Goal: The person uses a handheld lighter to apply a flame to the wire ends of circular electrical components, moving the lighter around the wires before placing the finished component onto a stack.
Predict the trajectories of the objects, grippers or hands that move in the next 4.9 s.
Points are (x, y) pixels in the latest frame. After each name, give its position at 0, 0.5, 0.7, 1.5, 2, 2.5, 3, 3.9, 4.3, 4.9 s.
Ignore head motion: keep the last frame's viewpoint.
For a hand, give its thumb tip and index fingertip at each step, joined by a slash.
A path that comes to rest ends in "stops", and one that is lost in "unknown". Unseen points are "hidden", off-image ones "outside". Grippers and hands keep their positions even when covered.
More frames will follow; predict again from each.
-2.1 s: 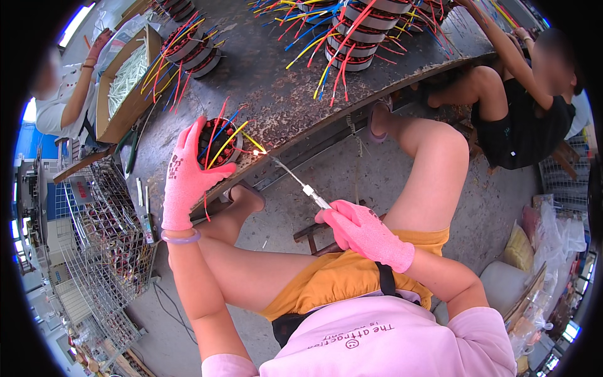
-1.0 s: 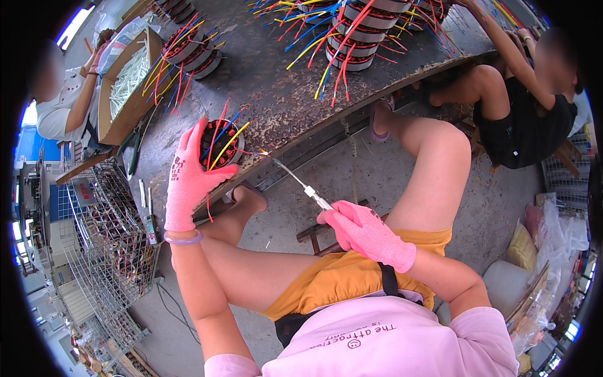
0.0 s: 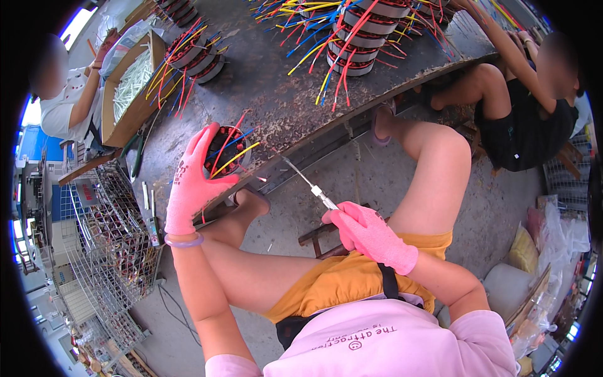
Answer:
handheld gas torch lighter: (317, 191) (326, 180) (336, 175) (314, 184) (309, 188) stops
left hand: (232, 178)/(215, 124) (232, 150)/(233, 136) (261, 153)/(255, 139) (231, 182)/(215, 128) (235, 173)/(223, 125) (236, 178)/(224, 127) (236, 177)/(224, 126) (231, 178)/(221, 126) (231, 177)/(220, 124) (236, 178)/(219, 125)
right hand: (336, 215)/(330, 227) (344, 204)/(335, 215) (353, 201)/(342, 210) (334, 208)/(327, 221) (328, 210)/(323, 223) (331, 214)/(327, 226) (332, 214)/(327, 226) (331, 214)/(326, 226) (331, 212)/(326, 225) (326, 211)/(322, 221)

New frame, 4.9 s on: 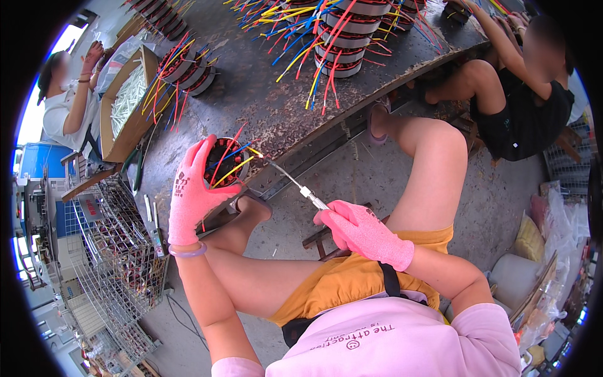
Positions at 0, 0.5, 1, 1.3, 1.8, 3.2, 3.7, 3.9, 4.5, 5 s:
right hand: (322, 214)/(320, 225) (323, 216)/(322, 228) (324, 215)/(323, 228) (323, 216)/(320, 226) (321, 214)/(319, 227) (328, 213)/(325, 225) stops

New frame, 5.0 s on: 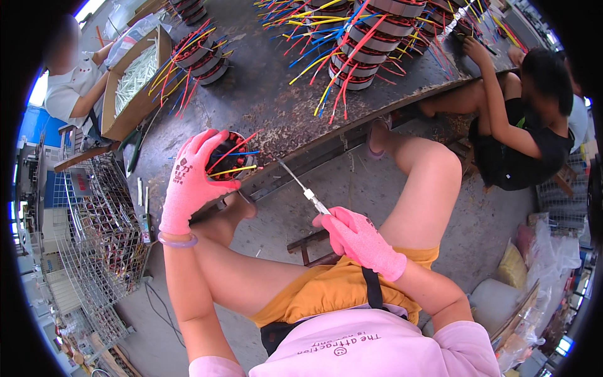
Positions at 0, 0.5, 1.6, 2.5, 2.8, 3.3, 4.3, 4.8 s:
right hand: (326, 219)/(320, 229) (323, 219)/(317, 230) (322, 218)/(315, 226) (326, 235)/(318, 230) (325, 232)/(318, 230) (323, 228)/(317, 230) (325, 216)/(318, 227) (326, 217)/(320, 228)

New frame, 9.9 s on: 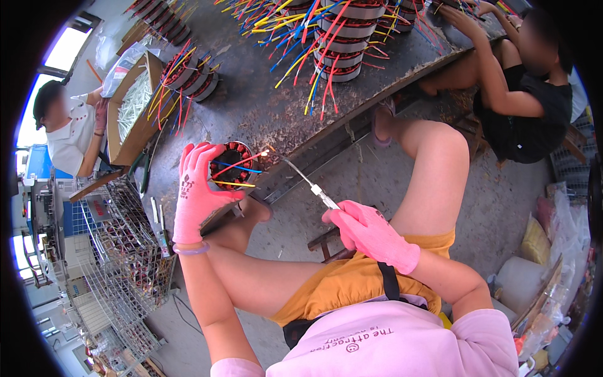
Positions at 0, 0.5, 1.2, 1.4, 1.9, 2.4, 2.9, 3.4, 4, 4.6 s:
handheld gas torch lighter: (317, 189) (343, 185) (349, 166) (345, 169) (366, 176) (449, 148) (418, 150) (326, 196) (314, 198) (314, 198)
circular stator with colored wires: (229, 166) (205, 163) (177, 62) (172, 64) stops
circular stator with colored wires: hidden outside outside outside outside outside (223, 96) (228, 160) stops
left hand: (234, 193)/(220, 142) (223, 189)/(198, 140) (189, 64)/(171, 53) (183, 67)/(171, 52) (157, 57)/(140, 38) (381, 7)/outside (253, 132)/(196, 63) (243, 182)/(213, 137) (239, 182)/(212, 136) (238, 183)/(212, 136)
right hand: (335, 213)/(328, 223) (361, 212)/(350, 220) (369, 195)/(354, 203) (366, 198)/(352, 206) (390, 214)/(369, 218) (464, 187)/(435, 191) (439, 192)/(410, 194) (343, 218)/(340, 226) (332, 218)/(328, 226) (335, 220)/(331, 232)

